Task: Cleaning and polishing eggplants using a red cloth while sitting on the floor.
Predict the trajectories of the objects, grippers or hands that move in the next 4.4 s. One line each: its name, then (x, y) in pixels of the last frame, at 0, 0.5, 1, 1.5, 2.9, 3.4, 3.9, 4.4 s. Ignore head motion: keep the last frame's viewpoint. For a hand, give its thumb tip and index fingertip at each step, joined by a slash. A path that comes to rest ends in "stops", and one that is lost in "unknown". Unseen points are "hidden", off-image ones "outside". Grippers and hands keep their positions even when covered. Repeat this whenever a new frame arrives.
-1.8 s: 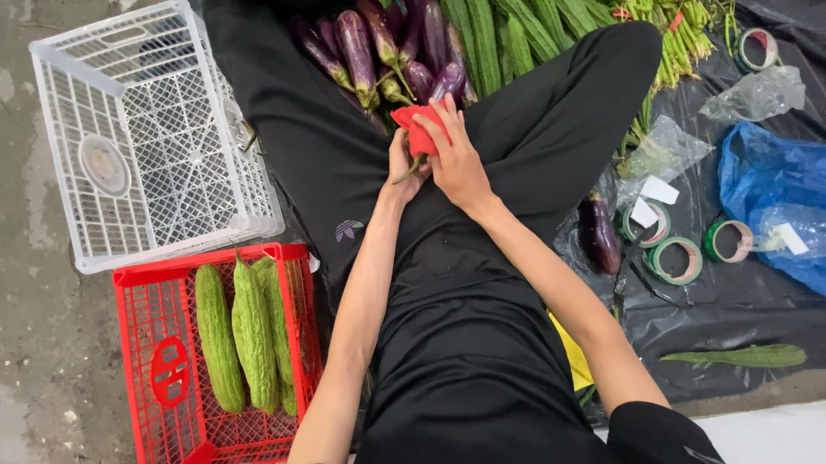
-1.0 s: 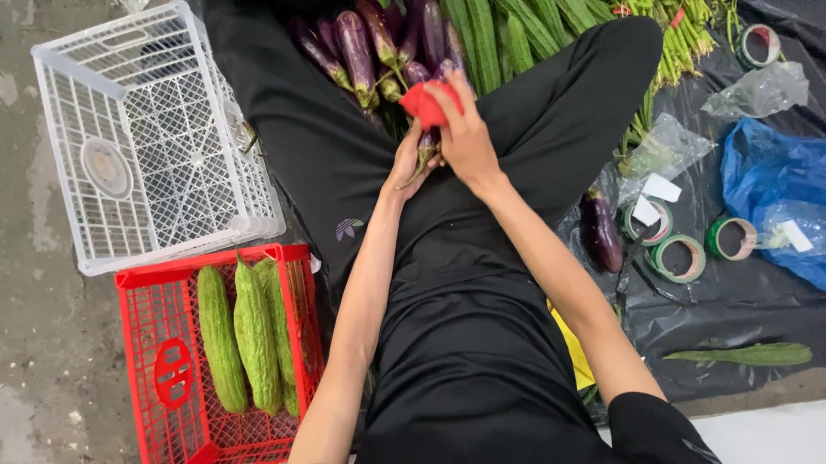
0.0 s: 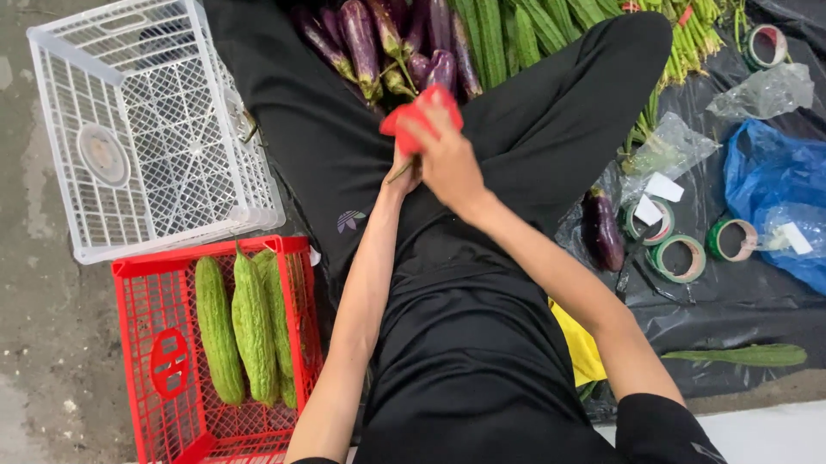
red cloth: (418, 120) (434, 69) (431, 63) (422, 68) (423, 62) (419, 112) (424, 85) (431, 56)
purple eggplant: (436, 88) (429, 116) (427, 111) (425, 112) (424, 105) (430, 81) (422, 94) (426, 104)
left hand: (414, 114)/(435, 136) (413, 110)/(441, 129) (410, 108)/(440, 122) (412, 107)/(442, 121) (408, 105)/(439, 113) (398, 121)/(416, 127) (405, 113)/(419, 133) (409, 105)/(431, 119)
right hand: (425, 144)/(401, 120) (449, 100)/(435, 63) (443, 80)/(431, 48) (432, 90)/(426, 55) (443, 83)/(425, 52) (426, 147)/(412, 103) (427, 119)/(406, 77) (444, 84)/(427, 55)

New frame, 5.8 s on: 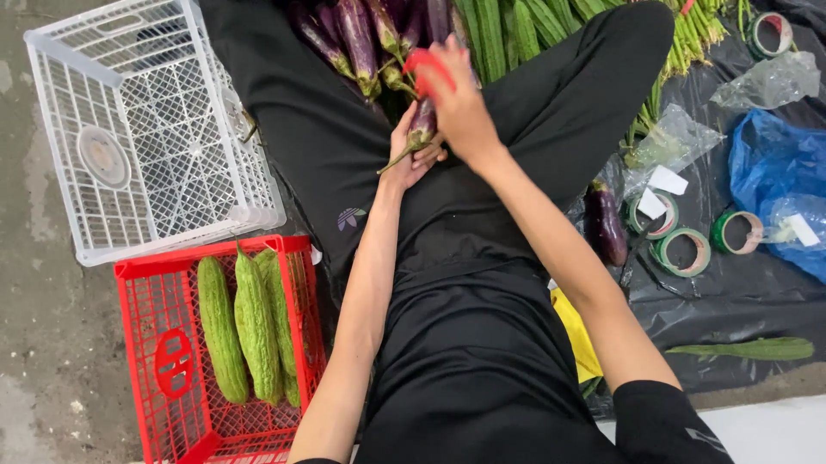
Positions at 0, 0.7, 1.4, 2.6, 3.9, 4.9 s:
red cloth: (427, 70) (433, 55) (457, 98) (487, 138) (510, 125) (500, 133)
purple eggplant: (425, 111) (430, 106) (449, 142) (457, 160) (463, 156) (240, 149)
left hand: (411, 104)/(427, 137) (414, 103)/(437, 123) (458, 178)/(448, 149) (453, 197)/(467, 160) (467, 182)/(466, 153) (259, 136)/(236, 133)
right hand: (430, 89)/(419, 65) (439, 72)/(425, 50) (465, 105)/(453, 84) (465, 141)/(466, 99) (515, 109)/(513, 94) (497, 121)/(503, 99)

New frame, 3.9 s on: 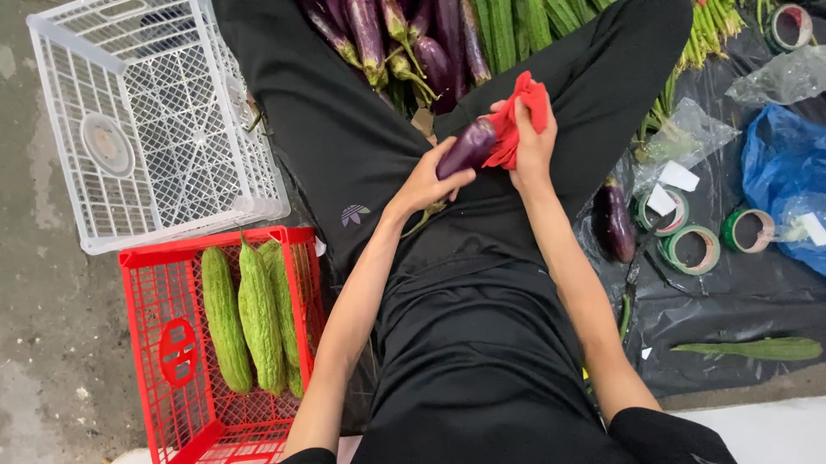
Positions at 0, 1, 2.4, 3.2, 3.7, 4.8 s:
red cloth: (515, 120) (505, 128) (496, 131) (499, 124) (499, 121) (506, 91)
purple eggplant: (466, 151) (242, 142) (233, 132) stops
curved purple eggplant: (435, 70) (435, 70) (435, 70) (425, 106) (443, 119) (468, 134)
left hand: (470, 177)/(469, 148) (261, 129)/(237, 125) (462, 91)/(420, 51) (401, 101)/(443, 99) (414, 96)/(457, 127) (454, 117)/(483, 145)
right hand: (520, 103)/(518, 87) (501, 116)/(508, 92) (488, 129)/(495, 95) (495, 120)/(508, 90) (500, 114)/(530, 82) (498, 78)/(485, 75)

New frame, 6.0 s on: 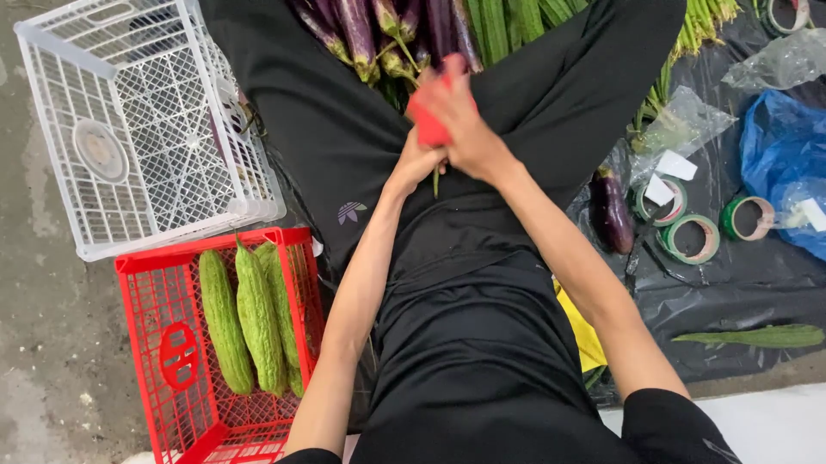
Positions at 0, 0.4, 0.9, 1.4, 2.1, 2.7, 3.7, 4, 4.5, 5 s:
red cloth: (435, 110) (493, 76) (496, 88) (507, 83) (477, 77) (510, 101) (484, 104) (483, 111) (478, 106) (480, 99)
curved purple eggplant: hidden (458, 117) (466, 118) (465, 117) (449, 119) (467, 102) (457, 104) (462, 113) (451, 123) (457, 118)
left hand: (449, 148)/(447, 133) (448, 166)/(458, 130) (450, 169)/(447, 164) (458, 150)/(459, 145) (448, 153)/(452, 119) (450, 157)/(451, 148) (462, 165)/(452, 159) (466, 172)/(457, 165) (453, 172)/(445, 156) (467, 161)/(455, 173)
right hand: (439, 140)/(414, 98) (482, 71)/(488, 47) (474, 107)/(468, 95) (479, 81)/(502, 58) (457, 91)/(461, 58) (576, 79)/(507, 60) (496, 88)/(471, 92) (462, 116)/(480, 84) (460, 106)/(458, 65) (456, 99)/(460, 63)

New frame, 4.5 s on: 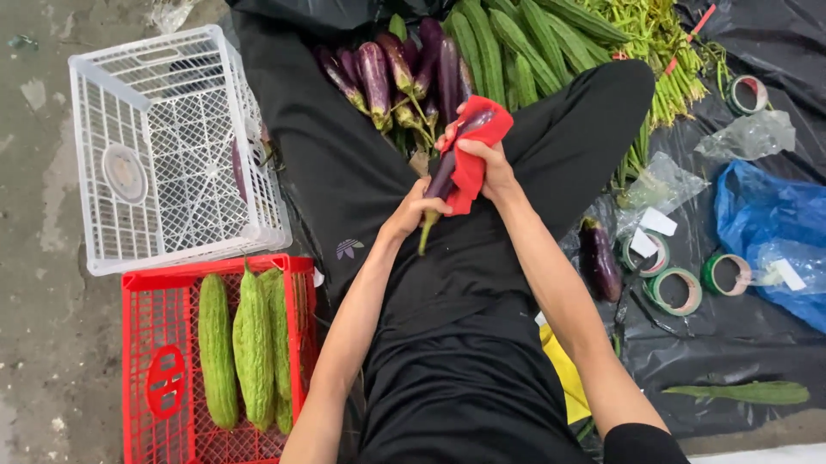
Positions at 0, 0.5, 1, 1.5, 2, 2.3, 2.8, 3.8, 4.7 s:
red cloth: (475, 147) (477, 141) (484, 149) (499, 136) (525, 131) (496, 141) (453, 151) (428, 167) (469, 120)
curved purple eggplant: (450, 161) (456, 157) (466, 163) (464, 156) (453, 131) (445, 126) (443, 129) (470, 137) (456, 151)
left hand: (450, 206)/(443, 190) (463, 196)/(451, 206) (482, 201)/(466, 204) (456, 197)/(443, 198) (455, 166)/(452, 160) (456, 168)/(449, 158) (451, 178)/(445, 161) (448, 195)/(459, 169) (449, 191)/(459, 168)
right hand: (459, 145)/(459, 111) (456, 140)/(461, 110) (449, 147)/(471, 130) (497, 111)/(493, 105) (546, 120)/(552, 106) (517, 107)/(533, 100) (432, 175)/(446, 131) (446, 177)/(423, 159) (493, 137)/(470, 113)

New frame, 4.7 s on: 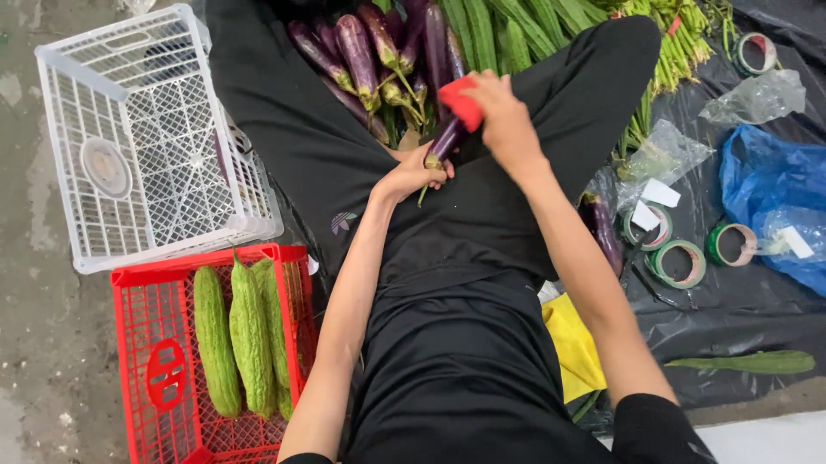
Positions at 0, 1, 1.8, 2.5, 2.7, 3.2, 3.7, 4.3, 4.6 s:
red cloth: (461, 101) (454, 148) (473, 115) (483, 108) (458, 136) (475, 109) (475, 106) (476, 109) (457, 142)
curved purple eggplant: (449, 134) (441, 141) (442, 137) (451, 132) (445, 134) (449, 132) (447, 134) (445, 133) (461, 119)
left hand: (443, 176)/(453, 152) (435, 140)/(437, 172) (431, 132)/(438, 162) (432, 132)/(439, 161) (434, 133)/(436, 163) (431, 131)/(441, 160) (431, 131)/(439, 160) (435, 126)/(438, 161) (439, 132)/(442, 165)
right hand: (486, 118)/(462, 93) (449, 138)/(445, 137) (461, 137)/(463, 116) (478, 118)/(476, 93) (442, 153)/(444, 130) (478, 123)/(472, 94) (471, 116)/(461, 97) (466, 105)/(458, 100) (449, 144)/(441, 139)

